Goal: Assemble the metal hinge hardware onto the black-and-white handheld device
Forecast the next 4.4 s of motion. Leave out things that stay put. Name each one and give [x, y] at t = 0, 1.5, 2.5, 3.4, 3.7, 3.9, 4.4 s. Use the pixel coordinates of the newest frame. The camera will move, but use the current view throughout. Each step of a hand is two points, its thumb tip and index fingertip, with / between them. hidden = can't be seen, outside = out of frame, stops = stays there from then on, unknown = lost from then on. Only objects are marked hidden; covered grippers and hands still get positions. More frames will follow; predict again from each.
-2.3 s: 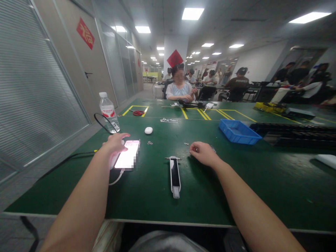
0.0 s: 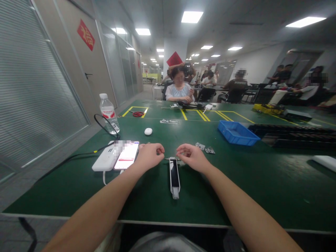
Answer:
left hand: [162, 154]/[164, 154] [165, 161]/[166, 159] [168, 160]/[166, 159] stops
right hand: [177, 156]/[177, 152] [181, 161]/[179, 161] [180, 160]/[179, 159] [180, 162]/[178, 157] [178, 161]/[177, 160] stops

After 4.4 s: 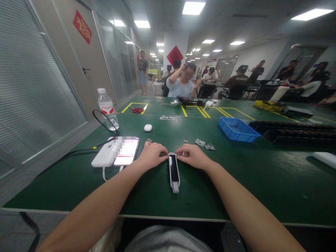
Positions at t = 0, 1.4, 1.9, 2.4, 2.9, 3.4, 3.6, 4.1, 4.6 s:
right hand: [178, 157]/[175, 155] [194, 150]/[193, 150] [184, 154]/[183, 153] [181, 157]/[182, 156] [180, 157]/[182, 156] [179, 158]/[179, 154] stops

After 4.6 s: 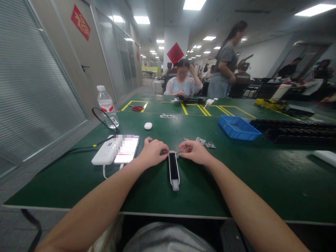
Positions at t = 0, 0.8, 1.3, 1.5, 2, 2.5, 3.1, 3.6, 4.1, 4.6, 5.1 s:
left hand: [168, 154]/[168, 153] [167, 154]/[168, 153] [167, 154]/[169, 153] [168, 154]/[168, 153] [167, 154]/[168, 153] [167, 154]/[168, 153] [162, 154]/[170, 147] [165, 145]/[168, 141] [173, 153]/[173, 146] [172, 153]/[175, 148] [165, 147]/[168, 147]
right hand: [180, 155]/[179, 150] [179, 155]/[178, 150] [178, 155]/[176, 150] [177, 155]/[175, 150] [179, 156]/[175, 149] [192, 149]/[187, 137] [194, 148]/[188, 142] [191, 148]/[186, 143] [176, 150]/[175, 143] [175, 151]/[175, 144] [178, 147]/[177, 143]

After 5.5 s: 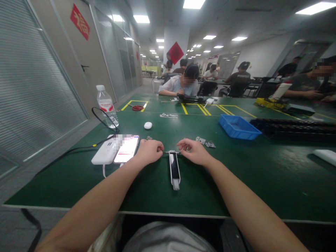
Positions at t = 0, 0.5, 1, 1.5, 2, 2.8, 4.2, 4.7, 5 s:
left hand: [160, 151]/[163, 151] [162, 153]/[165, 152] [162, 154]/[165, 153] [163, 154]/[165, 153] [164, 154]/[165, 153] [162, 155]/[165, 153] [166, 155]/[166, 153] [167, 155]/[170, 150] [167, 156]/[170, 151]

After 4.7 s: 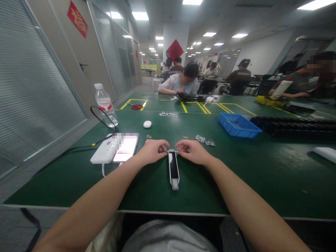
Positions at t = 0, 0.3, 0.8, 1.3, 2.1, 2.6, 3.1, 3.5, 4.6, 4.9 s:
silver metal hinge bracket: [210, 143] [210, 143] [209, 143] [209, 143] [197, 137] [188, 143] [185, 152] [181, 153] stops
left hand: [166, 154]/[169, 149] [166, 155]/[169, 150] [166, 155]/[169, 150] [166, 155]/[169, 151] [169, 148]/[167, 152] [175, 153]/[166, 154] [174, 158]/[166, 154] [174, 158]/[166, 154] [174, 156]/[167, 154] [174, 154]/[167, 153]
right hand: [181, 153]/[175, 149] [180, 154]/[175, 149] [199, 138]/[200, 134] [206, 144]/[211, 140] [195, 140]/[197, 128] [189, 149]/[186, 135] [188, 157]/[181, 145] [182, 158]/[177, 146] [201, 140]/[199, 135] [201, 143]/[199, 138]

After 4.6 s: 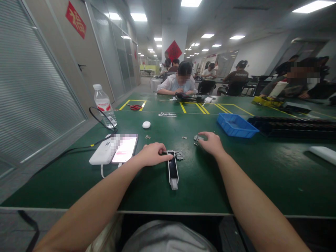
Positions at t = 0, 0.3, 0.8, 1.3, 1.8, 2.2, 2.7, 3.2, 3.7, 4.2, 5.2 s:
silver metal hinge bracket: [198, 139] [198, 139] [192, 133] [177, 141] [172, 144] [166, 139] [156, 143] [155, 151] [157, 152] [157, 154] [162, 155]
left hand: [173, 156]/[166, 154] [173, 154]/[166, 154] [170, 148]/[166, 147] [173, 149]/[172, 140] [170, 141]/[170, 142] [165, 136]/[162, 137] [160, 144]/[159, 144] [156, 151]/[159, 147] [159, 153]/[160, 149] [160, 154]/[160, 151] [164, 154]/[165, 152]
right hand: [200, 140]/[198, 135] [200, 143]/[198, 139] [195, 134]/[196, 129] [179, 142]/[181, 137] [175, 146]/[177, 140] [181, 140]/[182, 137] [179, 143]/[179, 141] [179, 146]/[178, 144] [181, 152]/[178, 151] [179, 154]/[178, 155] [179, 154]/[178, 155]

